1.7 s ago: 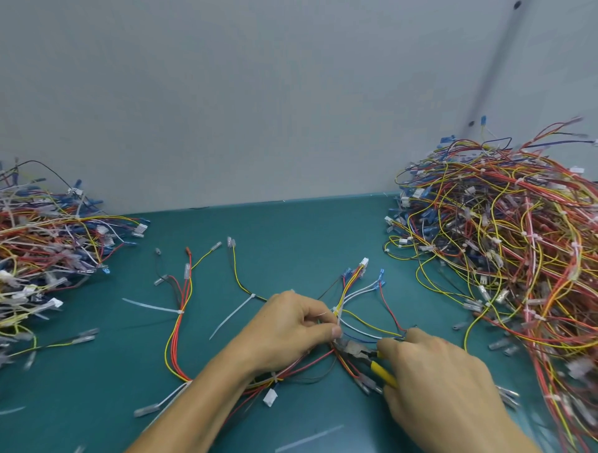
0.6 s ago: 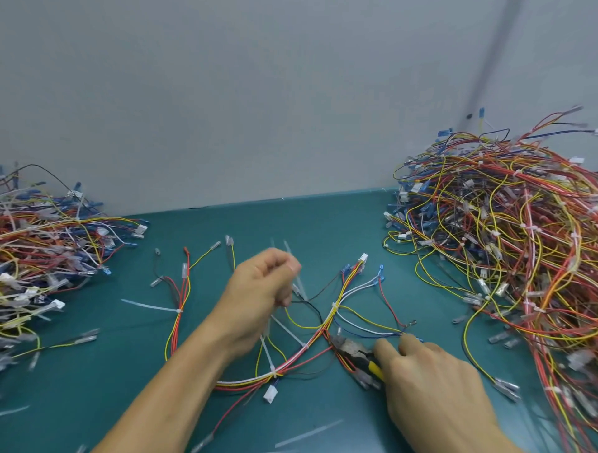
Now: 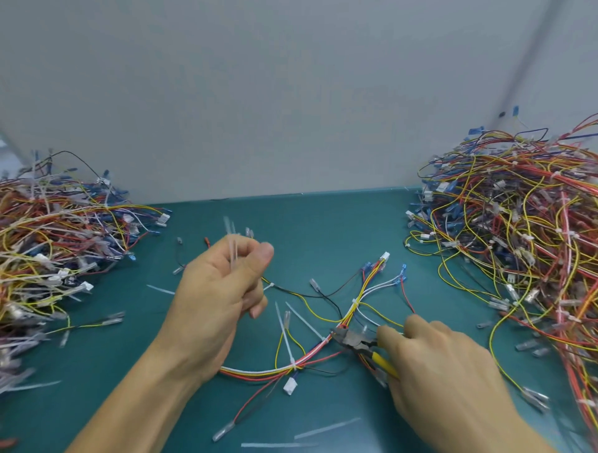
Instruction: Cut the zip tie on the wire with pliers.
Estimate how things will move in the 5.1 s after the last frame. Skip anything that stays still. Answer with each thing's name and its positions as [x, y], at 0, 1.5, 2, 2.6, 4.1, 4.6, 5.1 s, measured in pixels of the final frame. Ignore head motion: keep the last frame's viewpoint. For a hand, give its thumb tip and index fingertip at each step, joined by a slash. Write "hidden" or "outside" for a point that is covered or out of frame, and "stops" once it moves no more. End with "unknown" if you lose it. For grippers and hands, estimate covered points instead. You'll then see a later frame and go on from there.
yellow-handled cutting pliers: [376, 356] [363, 357] [372, 357] [374, 353] [357, 347] [355, 347] [359, 353]
multicolored wire harness: [293, 366] [293, 366] [305, 365] [311, 352] [310, 352] [300, 355] [300, 355]
bunch of white zip tie tails: [232, 245] [307, 277] [317, 299] [304, 300] [302, 304] [299, 295] [237, 279]
left hand: [273, 251]/[263, 265] [323, 309]/[315, 306] [323, 314]/[318, 319] [326, 309]/[325, 315] [318, 315]/[322, 316] [310, 297]/[310, 311] [257, 309]/[260, 299]
right hand: [405, 411]/[409, 375] [393, 402]/[395, 368] [395, 422]/[404, 384] [366, 341]/[381, 320] [388, 382]/[384, 341] [393, 403]/[386, 370] [354, 350]/[353, 317]

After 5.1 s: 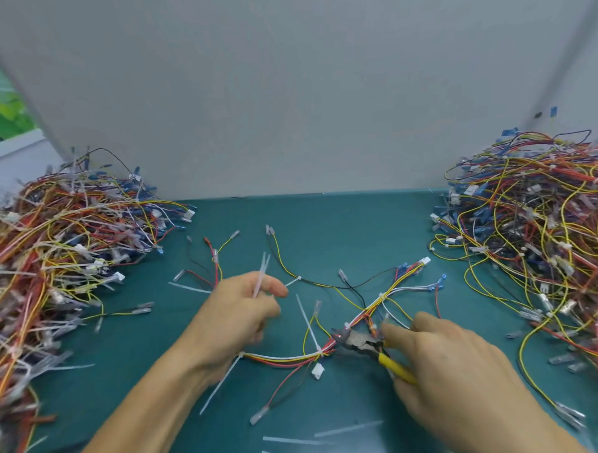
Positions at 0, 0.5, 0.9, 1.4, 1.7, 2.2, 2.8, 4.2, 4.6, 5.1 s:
yellow-handled cutting pliers: [382, 356] [361, 367] [360, 356] [353, 355] [357, 353] [350, 357] [349, 354] [328, 346] [303, 353] [300, 354]
multicolored wire harness: [320, 352] [318, 353] [313, 335] [313, 339] [313, 338] [311, 339] [310, 340] [313, 347] [303, 341] [301, 337]
bunch of white zip tie tails: [262, 276] [308, 312] [303, 297] [305, 303] [305, 303] [300, 304] [302, 299] [253, 317] [251, 308] [253, 301]
left hand: [281, 306]/[284, 296] [317, 328]/[313, 342] [308, 313]/[306, 326] [309, 321]/[309, 331] [309, 320]/[309, 330] [305, 318]/[307, 329] [312, 314]/[306, 323] [264, 325]/[257, 334] [264, 319]/[255, 328] [262, 316]/[254, 327]
right hand: [377, 352]/[376, 319] [371, 363]/[361, 337] [365, 351]/[370, 340] [361, 353]/[361, 336] [366, 350]/[370, 340] [398, 421]/[381, 380] [393, 406]/[381, 372] [367, 382]/[360, 358] [338, 395]/[333, 369] [343, 386]/[331, 365]

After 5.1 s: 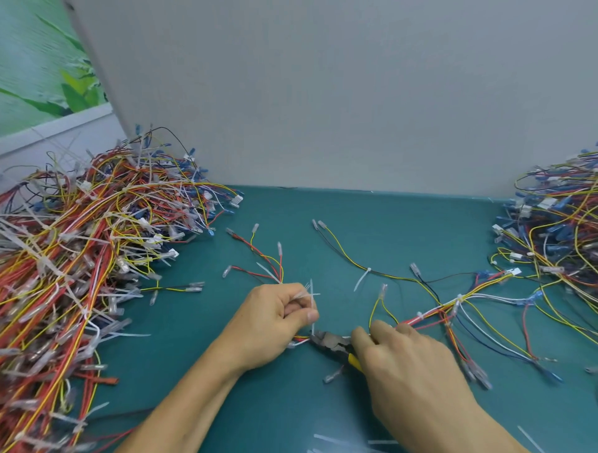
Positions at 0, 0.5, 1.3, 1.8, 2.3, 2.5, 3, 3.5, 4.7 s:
yellow-handled cutting pliers: [349, 355] [357, 349] [303, 302] [298, 301] [296, 302] [298, 300] [292, 299] [290, 302] [405, 275]
multicolored wire harness: [353, 338] [414, 320] [401, 329] [399, 331] [396, 331] [395, 331] [392, 331] [391, 333] [382, 339]
bunch of white zip tie tails: [306, 294] [261, 236] [262, 266] [256, 261] [250, 258] [249, 257] [247, 257] [245, 254] [356, 247]
left hand: [313, 311]/[307, 321] [269, 257]/[265, 271] [271, 278]/[271, 281] [272, 270]/[256, 286] [271, 267]/[254, 283] [271, 264]/[253, 283] [270, 263]/[256, 280] [265, 259]/[253, 278] [364, 253]/[351, 263]
right hand: [393, 394]/[384, 371] [356, 361]/[365, 341] [316, 301]/[314, 299] [311, 298]/[313, 299] [310, 303]/[314, 301] [307, 301]/[314, 298] [311, 296]/[311, 296] [311, 301]/[308, 300] [412, 269]/[409, 262]

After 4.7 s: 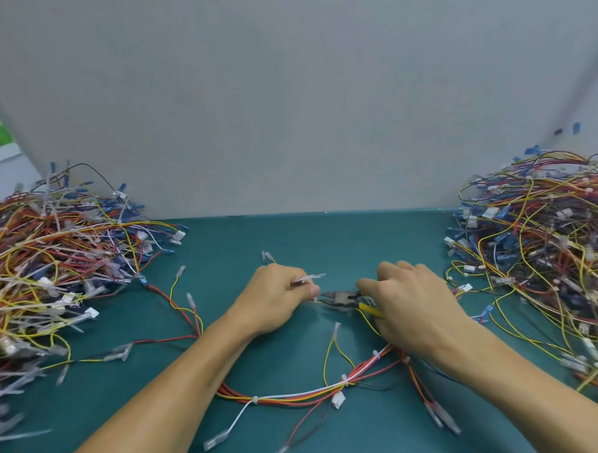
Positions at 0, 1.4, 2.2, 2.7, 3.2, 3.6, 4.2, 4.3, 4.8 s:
yellow-handled cutting pliers: [361, 305] [341, 313] [341, 316] [429, 286] [429, 304] [397, 302] [454, 246] [465, 245] [475, 238]
multicolored wire harness: [345, 380] [345, 381] [344, 381] [346, 390] [346, 393] [347, 390] [340, 315] [343, 297] [339, 267]
bunch of white zip tie tails: [308, 278] [301, 273] [299, 267] [335, 437] outside outside hidden hidden hidden
left hand: [317, 285]/[303, 298] [307, 291]/[296, 297] [304, 282]/[295, 291] [310, 421]/[307, 418] [275, 428]/[282, 403] [222, 350]/[201, 370] [214, 242]/[204, 223] [208, 240]/[200, 221] [192, 240]/[183, 225]
right hand: [367, 298]/[364, 289] [359, 312]/[349, 307] [350, 311]/[347, 305] [427, 296]/[442, 305] [424, 313]/[443, 325] [411, 314]/[415, 311] [410, 236]/[424, 241] [419, 230]/[435, 236] [427, 225]/[442, 224]

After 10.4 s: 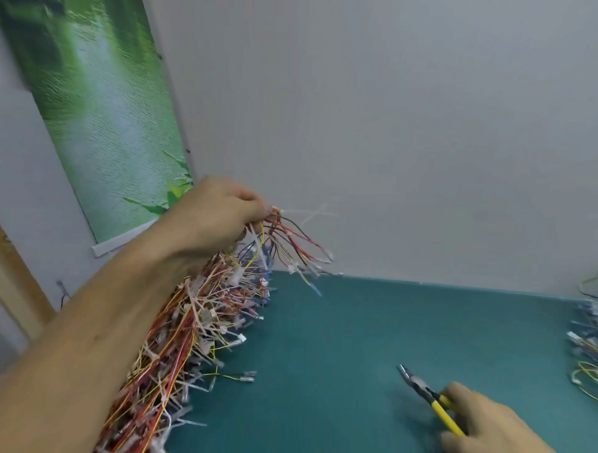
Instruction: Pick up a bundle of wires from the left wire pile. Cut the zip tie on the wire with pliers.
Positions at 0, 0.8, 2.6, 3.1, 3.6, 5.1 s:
yellow-handled cutting pliers: hidden [533, 367] [589, 366] outside outside [497, 332]
multicolored wire harness: hidden [396, 244] [454, 379] [464, 352] [435, 396] [446, 431]

